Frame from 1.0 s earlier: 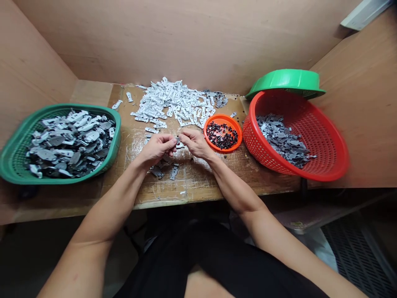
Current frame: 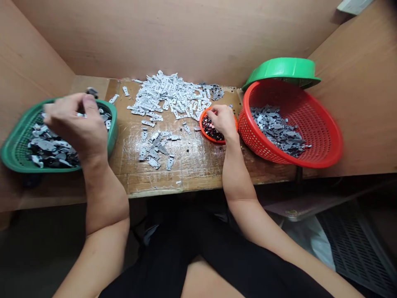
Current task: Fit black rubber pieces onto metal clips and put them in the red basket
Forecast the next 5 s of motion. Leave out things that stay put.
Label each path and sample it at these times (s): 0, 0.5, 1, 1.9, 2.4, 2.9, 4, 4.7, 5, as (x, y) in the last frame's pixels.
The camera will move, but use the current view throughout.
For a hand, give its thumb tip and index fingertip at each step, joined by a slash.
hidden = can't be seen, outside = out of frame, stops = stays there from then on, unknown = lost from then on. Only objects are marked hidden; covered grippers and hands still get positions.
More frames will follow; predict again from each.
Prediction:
grey metal clip: hidden hidden (171, 131) (172, 139) (175, 141) (172, 141) (166, 131) (169, 135) (169, 135)
right hand: (204, 114)/(207, 120) (209, 126)/(206, 127) (171, 132)/(175, 134) (178, 140)/(183, 136) (176, 134)/(180, 134) (171, 133)/(180, 133) (189, 125)/(193, 126) (169, 131)/(179, 129) (163, 134)/(176, 132)

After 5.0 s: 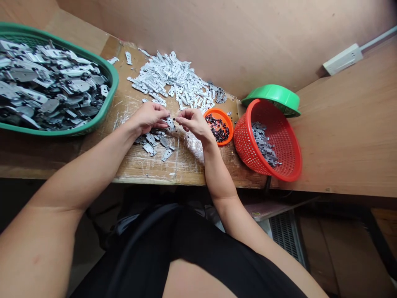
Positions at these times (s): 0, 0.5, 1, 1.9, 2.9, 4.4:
grey metal clip: (170, 123) (171, 124) (171, 125) (168, 121) (165, 115) (166, 114)
left hand: (175, 118)/(167, 115) (178, 119)/(168, 117) (174, 121)/(168, 118) (171, 116)/(164, 112) (168, 107)/(159, 106) (176, 109)/(164, 113)
right hand: (166, 119)/(179, 122) (166, 122)/(176, 118) (166, 123)/(176, 117) (174, 116)/(182, 119) (158, 109)/(173, 112) (168, 117)/(174, 121)

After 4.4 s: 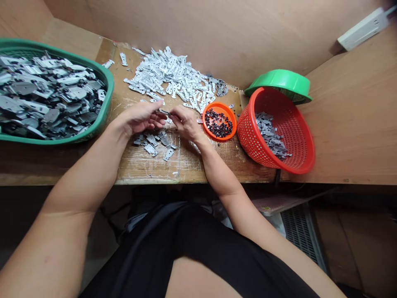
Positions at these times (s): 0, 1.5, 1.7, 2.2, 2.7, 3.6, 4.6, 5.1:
grey metal clip: (164, 113) (171, 119) (172, 118) (161, 100) hidden hidden hidden hidden
handful of black rubber pieces: hidden hidden hidden hidden hidden (217, 116) (176, 125) (176, 125)
left hand: (174, 107)/(162, 112) (176, 119)/(168, 124) (180, 119)/(167, 127) (159, 93)/(155, 104) unknown
right hand: (167, 116)/(173, 119) (162, 110)/(173, 119) (167, 115)/(175, 121) (182, 94)/(188, 109) (186, 115)/(185, 120) (209, 119)/(203, 117) (193, 119)/(188, 118) (184, 130)/(181, 134)

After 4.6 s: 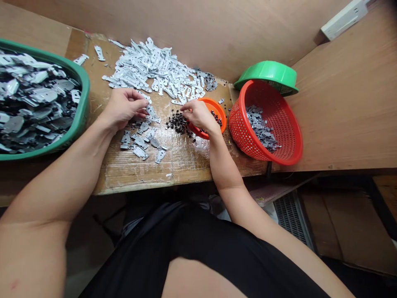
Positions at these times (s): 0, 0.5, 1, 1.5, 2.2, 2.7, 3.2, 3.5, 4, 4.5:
left hand: (148, 105)/(144, 102) (152, 107)/(142, 101) (152, 109)/(146, 106) (155, 108)/(144, 103) (147, 104)/(135, 98) (149, 107)/(143, 104) (150, 109)/(143, 106) (151, 111)/(144, 107) (151, 111)/(141, 108) (153, 104)/(138, 105)
right hand: (183, 118)/(178, 116) (174, 130)/(172, 134) (163, 124)/(167, 124) (141, 111)/(162, 119) (169, 111)/(169, 114) (154, 118)/(155, 113) (153, 114)/(154, 112) (155, 114)/(154, 113) (152, 98)/(150, 100) (155, 109)/(151, 108)

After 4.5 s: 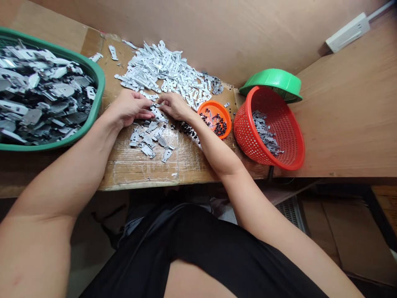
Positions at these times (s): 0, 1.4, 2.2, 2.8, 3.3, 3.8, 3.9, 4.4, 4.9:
grey metal clip: (156, 113) (159, 113) (170, 115) (171, 117) (175, 123) hidden hidden hidden hidden
white metal plate: (156, 104) (159, 113) (170, 115) (171, 117) (175, 123) hidden hidden hidden hidden
left hand: (164, 103)/(148, 104) (167, 106)/(149, 103) (179, 121)/(169, 121) (170, 123)/(166, 124) (179, 125)/(171, 129) (159, 110)/(149, 113) (159, 121)/(152, 119) (154, 114)/(155, 114) (169, 107)/(150, 104)
right hand: (163, 108)/(160, 108) (147, 110)/(166, 112) (163, 118)/(169, 114) (162, 108)/(175, 119) (172, 116)/(185, 127) (107, 69)/(131, 82) (150, 85)/(162, 91) (177, 116)/(174, 120) (165, 117)/(173, 119)

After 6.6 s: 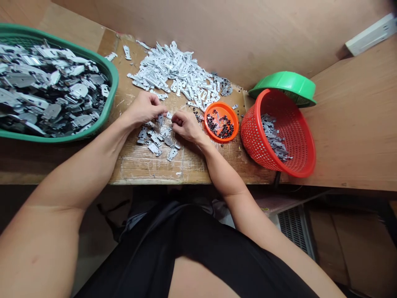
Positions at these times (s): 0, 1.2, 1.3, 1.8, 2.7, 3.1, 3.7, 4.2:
grey metal clip: (168, 114) (173, 117) (173, 118) (170, 116) (170, 117) (167, 114) (157, 101) (159, 103)
left hand: (170, 115)/(160, 110) (177, 112)/(161, 111) (177, 112)/(161, 110) (175, 105)/(163, 106) (174, 108)/(163, 106) (170, 106)/(157, 99) (157, 97)/(144, 89) (160, 99)/(147, 89)
right hand: (175, 125)/(173, 126) (172, 110)/(171, 113) (171, 109)/(173, 114) (172, 122)/(179, 122) (170, 121)/(175, 124) (168, 117)/(177, 121) (153, 130)/(154, 135) (170, 130)/(167, 132)

